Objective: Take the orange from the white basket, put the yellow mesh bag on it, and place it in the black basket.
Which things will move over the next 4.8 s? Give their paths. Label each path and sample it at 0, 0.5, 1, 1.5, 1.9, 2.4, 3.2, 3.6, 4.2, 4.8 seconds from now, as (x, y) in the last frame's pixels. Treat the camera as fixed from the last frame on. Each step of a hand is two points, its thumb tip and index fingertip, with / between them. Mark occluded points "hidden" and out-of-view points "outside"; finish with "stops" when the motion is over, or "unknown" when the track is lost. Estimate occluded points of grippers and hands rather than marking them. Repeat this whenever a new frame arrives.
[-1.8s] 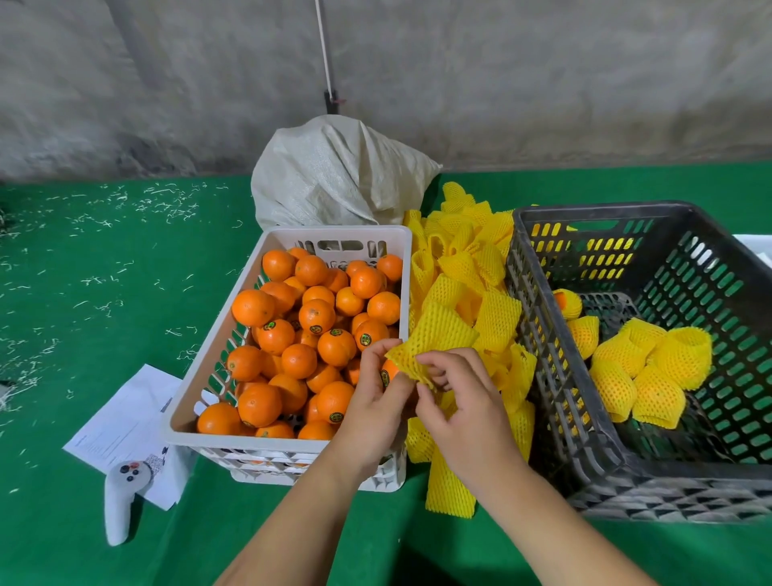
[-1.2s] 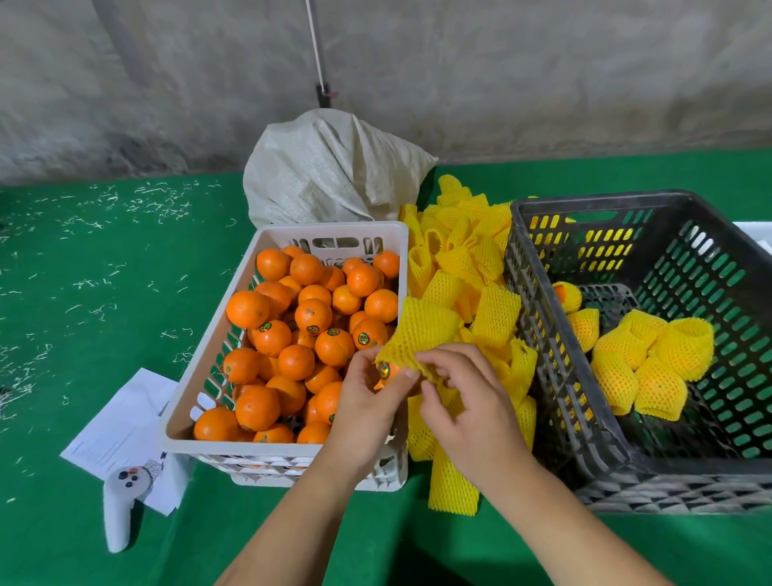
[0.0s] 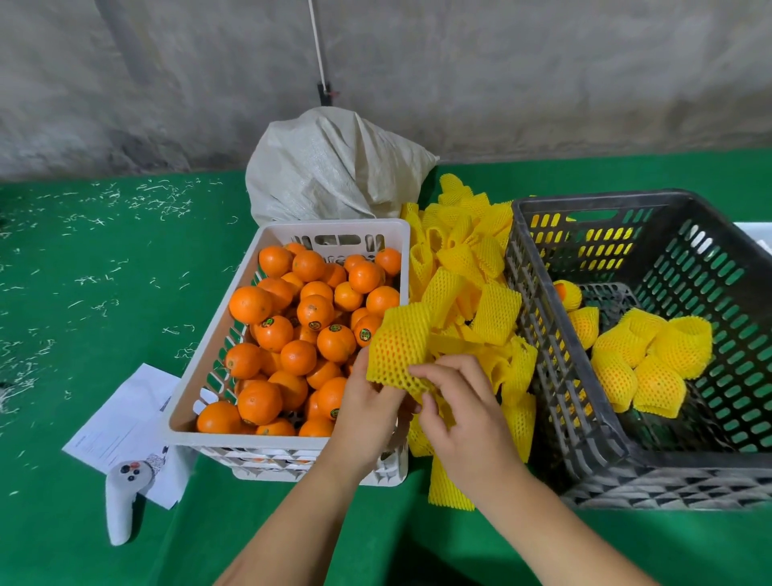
orange: (396, 358) (413, 354) (467, 363) (628, 289) (611, 308) stops
yellow mesh bag: (399, 348) (417, 348) (462, 359) (627, 288) (607, 307) stops
orange: (369, 330) (369, 330) (369, 330) (369, 330) (369, 330) (369, 330) (375, 311) (409, 359) (417, 381) (406, 370)
yellow mesh bag: hidden hidden hidden hidden hidden (483, 369) (475, 334) (435, 335) (446, 346) (440, 338)
left hand: (415, 370)/(411, 342) (419, 380)/(402, 342) (429, 389)/(431, 353) (412, 374)/(421, 358) (409, 371)/(418, 355) (377, 407)/(389, 349) (394, 316)/(358, 284) (407, 337)/(417, 340) (420, 364)/(429, 352) (435, 378)/(407, 333)
right hand: (427, 393)/(415, 369) (433, 398)/(432, 385) (441, 357)/(479, 329) (608, 301)/(635, 261) (580, 291)/(614, 258) (459, 391)/(458, 371) (486, 352)/(483, 340) (442, 348)/(449, 324) (454, 356)/(444, 345) (435, 364)/(428, 357)

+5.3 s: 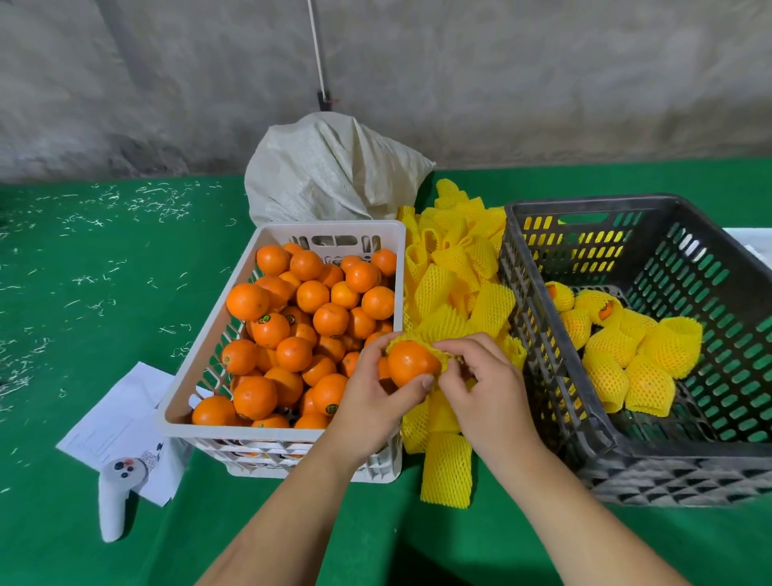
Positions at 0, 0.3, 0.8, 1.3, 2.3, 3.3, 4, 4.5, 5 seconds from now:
orange: (411, 364) (405, 361) (423, 365) (417, 352) (475, 336) (582, 356) stops
yellow mesh bag: (432, 332) (421, 343) (424, 343) (417, 341) (473, 335) (582, 356) stops
orange: hidden hidden hidden hidden hidden hidden (352, 353) (451, 366) (451, 354)
yellow mesh bag: hidden hidden hidden hidden hidden (426, 366) (432, 347) (461, 332) (469, 323)
left hand: (431, 376)/(406, 336) (420, 365)/(398, 344) (436, 388)/(412, 340) (425, 380)/(400, 339) (409, 380)/(401, 338) (391, 346)/(391, 334) (370, 351)/(348, 329) (458, 350)/(463, 334) (465, 346)/(451, 323)
right hand: (448, 360)/(435, 342) (428, 384)/(429, 341) (457, 368)/(448, 340) (437, 381)/(443, 347) (454, 330)/(492, 302) (433, 374)/(425, 357) (447, 356)/(448, 344) (463, 333)/(474, 336) (476, 332)/(473, 330)

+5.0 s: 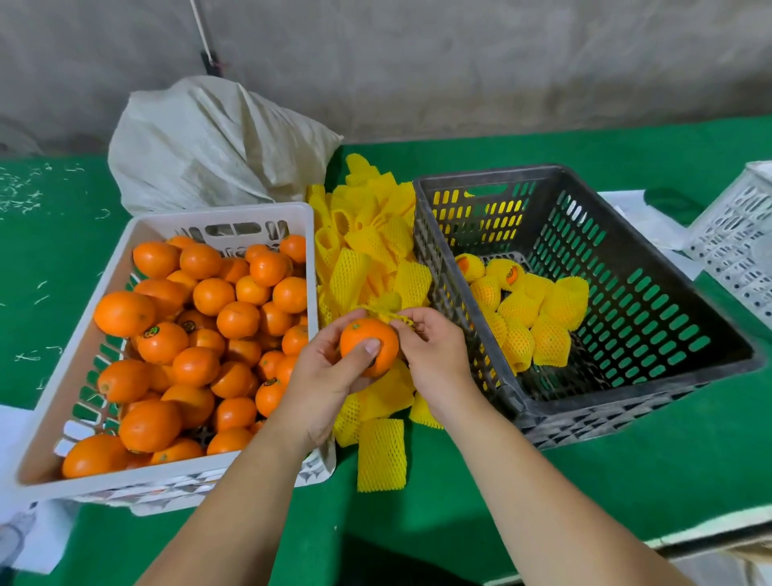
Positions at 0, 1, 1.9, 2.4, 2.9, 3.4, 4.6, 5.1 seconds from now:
orange: (369, 346) (345, 345) (370, 336) (350, 328) (353, 328) (398, 324) (483, 246) (483, 246)
yellow mesh bag: (386, 309) (354, 302) (364, 314) (358, 312) (359, 325) (404, 323) (483, 245) (483, 245)
orange: hidden hidden (291, 374) (291, 374) (291, 374) (291, 374) (291, 374) (292, 355)
left hand: (382, 337)/(367, 312) (359, 344)/(335, 308) (386, 351)/(360, 307) (367, 343)/(336, 312) (379, 366)/(328, 305) (371, 364)/(365, 318) (277, 393)/(276, 348) (291, 374)/(298, 329)
right hand: (393, 318)/(390, 316) (373, 342)/(367, 309) (401, 317)/(378, 292) (371, 351)/(367, 330) (362, 377)/(368, 358) (361, 336)/(411, 289) (353, 453)/(353, 419) (370, 396)/(383, 367)

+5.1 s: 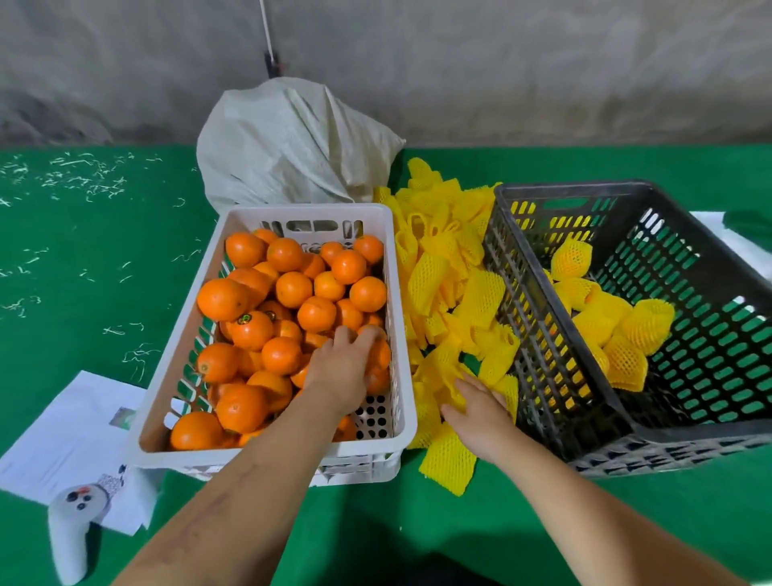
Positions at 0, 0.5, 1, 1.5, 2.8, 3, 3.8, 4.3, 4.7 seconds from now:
orange: (375, 354) (428, 359) (435, 363) (394, 357) (437, 362) (427, 354) (439, 358) (441, 352) (414, 332)
yellow mesh bag: (449, 381) (428, 313) (452, 323) (413, 331) (443, 336) (433, 335) (440, 352) (441, 355) (417, 339)
left hand: (369, 372)/(378, 329) (433, 360)/(428, 341) (442, 367)/(437, 339) (397, 345)/(398, 323) (464, 379)/(426, 329) (447, 362)/(420, 330) (455, 384)/(417, 317) (466, 390)/(419, 328) (436, 371)/(394, 314)
right hand: (444, 402)/(454, 374) (455, 346)/(471, 310) (464, 349)/(463, 337) (434, 382)/(432, 371) (483, 366)/(470, 345) (465, 375)/(462, 342) (464, 385)/(469, 322) (454, 387)/(470, 314) (444, 397)/(469, 343)

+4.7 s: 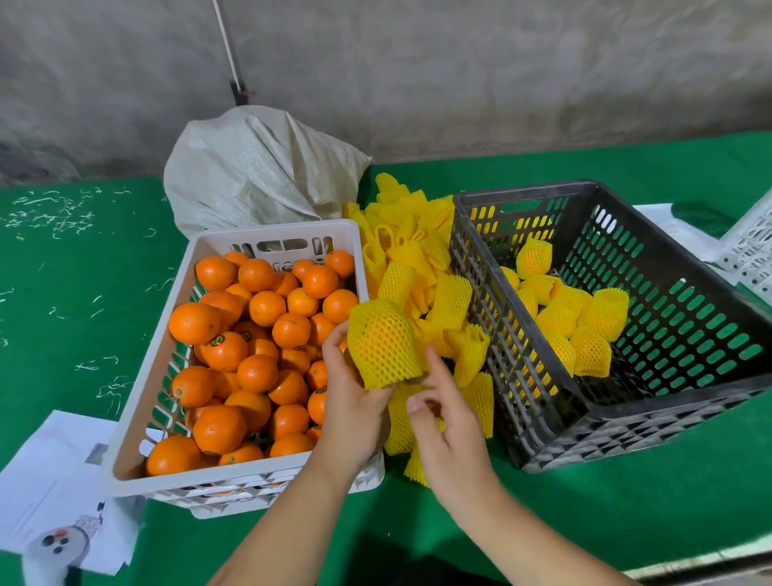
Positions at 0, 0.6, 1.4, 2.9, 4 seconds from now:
orange: (381, 337) (577, 282) (542, 285) stops
yellow mesh bag: (385, 343) (577, 281) (543, 284) stops
left hand: (404, 372)/(360, 321) (411, 369)/(395, 327) (306, 325)/(297, 298) (230, 312)/(208, 296) (331, 408)/(316, 403)
right hand: (409, 395)/(431, 342) (546, 301)/(617, 270) (323, 338)/(318, 284) (305, 350)/(307, 298) (340, 407)/(328, 356)

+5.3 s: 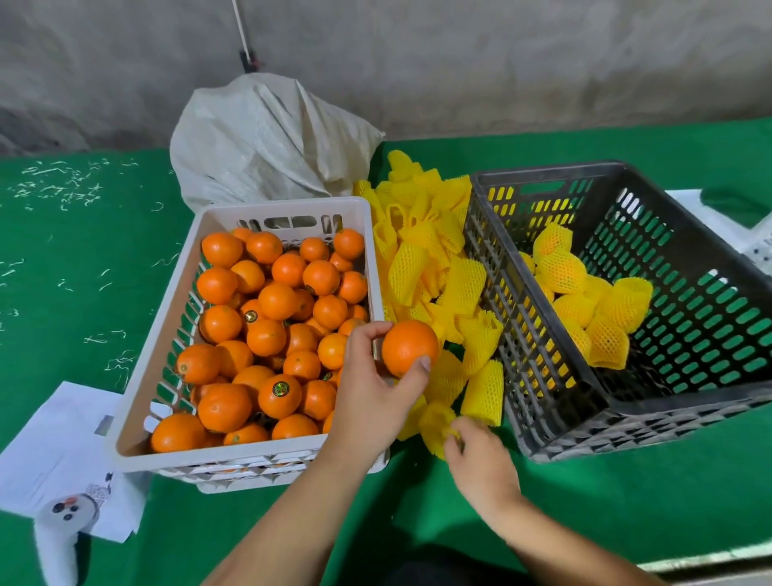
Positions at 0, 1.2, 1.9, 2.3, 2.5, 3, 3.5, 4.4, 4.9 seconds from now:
orange: (410, 348) (418, 364) (387, 344) (395, 345) (384, 335) (396, 338) (405, 345) (399, 332) (532, 291)
yellow mesh bag: (439, 429) (436, 319) (402, 313) (405, 299) (398, 313) (400, 322) (406, 336) (402, 337) (530, 290)
left hand: (427, 356)/(396, 324) (441, 377)/(417, 331) (401, 340)/(377, 317) (416, 370)/(386, 307) (403, 350)/(372, 319) (413, 361)/(386, 313) (436, 370)/(387, 310) (428, 357)/(389, 309) (433, 365)/(404, 314)
right hand: (451, 433)/(449, 435) (452, 343)/(445, 333) (423, 349)/(418, 334) (437, 345)/(426, 326) (415, 367)/(403, 350) (450, 345)/(436, 324) (449, 361)/(441, 334) (426, 386)/(434, 368) (490, 308)/(556, 259)

